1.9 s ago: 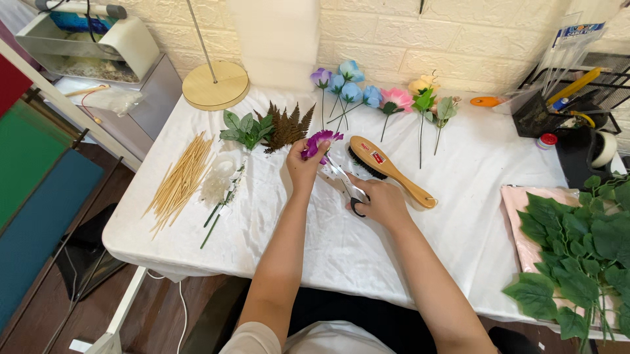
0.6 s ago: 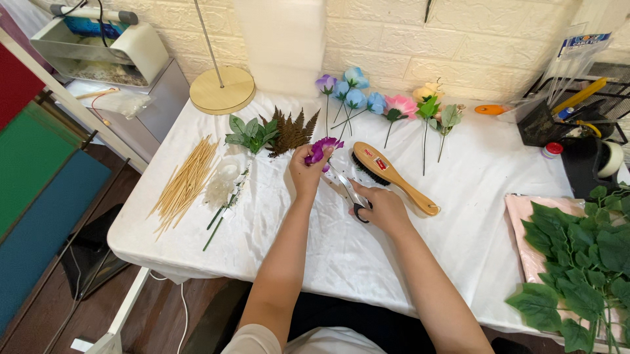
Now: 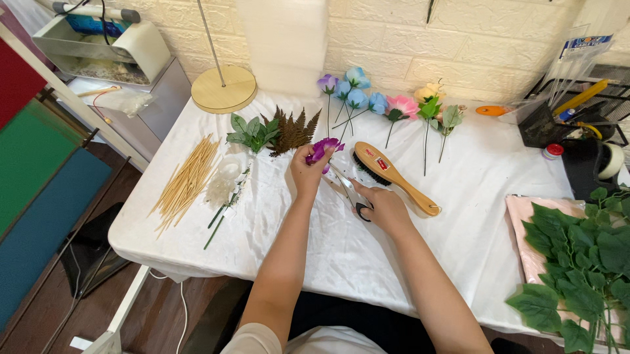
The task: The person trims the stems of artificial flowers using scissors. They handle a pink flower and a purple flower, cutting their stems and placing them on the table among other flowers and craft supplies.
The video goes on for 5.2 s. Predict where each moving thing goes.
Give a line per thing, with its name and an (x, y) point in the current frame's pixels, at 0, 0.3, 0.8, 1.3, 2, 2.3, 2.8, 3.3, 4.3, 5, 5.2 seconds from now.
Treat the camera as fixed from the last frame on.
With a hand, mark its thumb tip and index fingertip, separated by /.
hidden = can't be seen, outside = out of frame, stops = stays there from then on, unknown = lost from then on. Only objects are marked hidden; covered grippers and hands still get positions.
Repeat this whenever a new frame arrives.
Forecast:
left hand: (333, 151)/(315, 160) (333, 151)/(316, 160) (335, 149)/(325, 152) (329, 146)/(322, 148) stops

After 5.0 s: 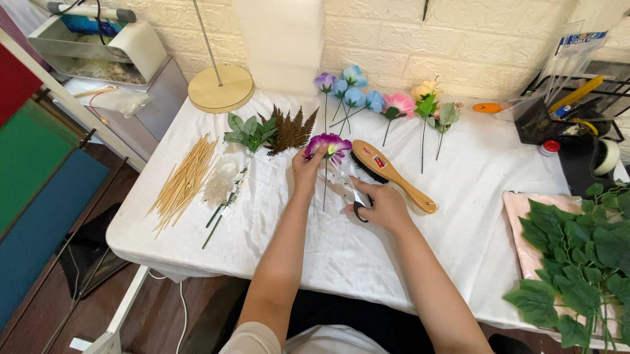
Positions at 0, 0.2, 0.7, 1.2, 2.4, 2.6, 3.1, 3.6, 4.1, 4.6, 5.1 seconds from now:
right hand: (348, 210)/(350, 179) (348, 210)/(350, 179) (342, 213)/(346, 184) (342, 214)/(344, 185) (353, 202)/(341, 188) (358, 198)/(341, 190) (351, 204)/(346, 181) (342, 210)/(348, 180) (347, 210)/(352, 183) (352, 205)/(352, 178) (352, 206)/(352, 175)

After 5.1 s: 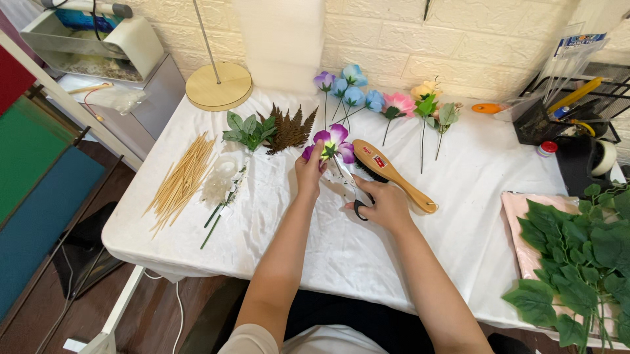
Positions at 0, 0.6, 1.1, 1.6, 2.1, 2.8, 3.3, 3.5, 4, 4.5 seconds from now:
left hand: (323, 140)/(321, 152) (334, 144)/(327, 144) (339, 149)/(332, 141) (339, 151)/(334, 143) (337, 153)/(330, 145) (332, 154)/(330, 143) stops

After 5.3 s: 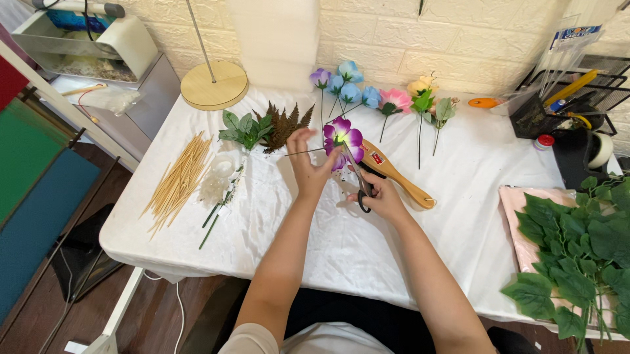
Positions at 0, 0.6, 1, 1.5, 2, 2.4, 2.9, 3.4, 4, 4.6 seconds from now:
left hand: (341, 147)/(314, 133) (331, 143)/(331, 143) (336, 148)/(335, 146) (340, 149)/(340, 149) (343, 150)/(342, 149) (341, 149)/(342, 148) (342, 152)/(344, 148) (342, 151)/(345, 148) (338, 149)/(342, 145) (337, 149)/(337, 146)
right hand: (347, 199)/(355, 168) (344, 198)/(354, 169) (357, 198)/(362, 169) (360, 196)/(363, 171) (362, 194)/(366, 169) (355, 193)/(365, 165) (359, 198)/(362, 166) (360, 193)/(366, 166) (357, 194)/(365, 167) (356, 196)/(363, 168)

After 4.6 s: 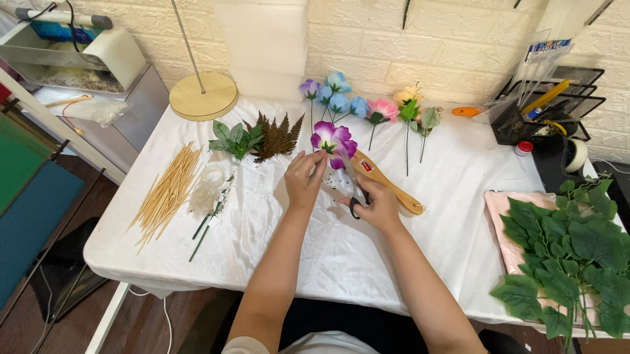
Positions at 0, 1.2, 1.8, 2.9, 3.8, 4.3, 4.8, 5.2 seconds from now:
black-handled scissors: (356, 186) (353, 184) (352, 185) (353, 185) (361, 186) (374, 171) (382, 173) (392, 168)
purple artificial flower: (333, 144) (339, 147) (337, 146) (340, 147) (335, 146) (356, 159) (359, 184) (356, 180)
left hand: (326, 157)/(327, 154) (328, 157)/(330, 154) (322, 153)/(323, 151) (327, 155)/(327, 154) (325, 157)/(330, 154) (360, 178)/(366, 176) (368, 184)/(364, 162) (360, 177)/(352, 161)
right hand: (347, 203)/(353, 175) (346, 203)/(350, 177) (346, 206)/(348, 177) (338, 202)/(347, 176) (343, 194)/(354, 178) (370, 184)/(369, 163) (368, 173)/(368, 178) (370, 173)/(373, 167)

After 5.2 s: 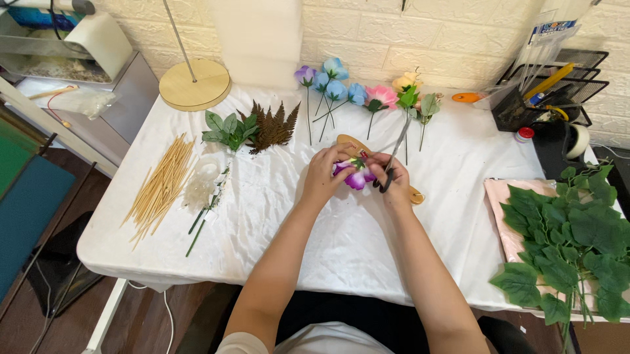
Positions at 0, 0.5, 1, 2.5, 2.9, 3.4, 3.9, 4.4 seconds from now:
black-handled scissors: (392, 159) (398, 159) (385, 166) (442, 171) (427, 172) (373, 139) (365, 140) (386, 135)
purple artificial flower: (355, 172) (362, 177) (363, 168) (397, 110) stops
left hand: (359, 169)/(351, 153) (364, 174)/(362, 163) (345, 158)/(354, 153) (402, 121)/(389, 128) outside outside outside outside
right hand: (369, 164)/(372, 158) (378, 159)/(380, 164) (371, 172)/(365, 165) (424, 168)/(421, 168) (410, 172)/(407, 174) (358, 143)/(356, 142) (349, 146)/(348, 143) (366, 134)/(366, 133)

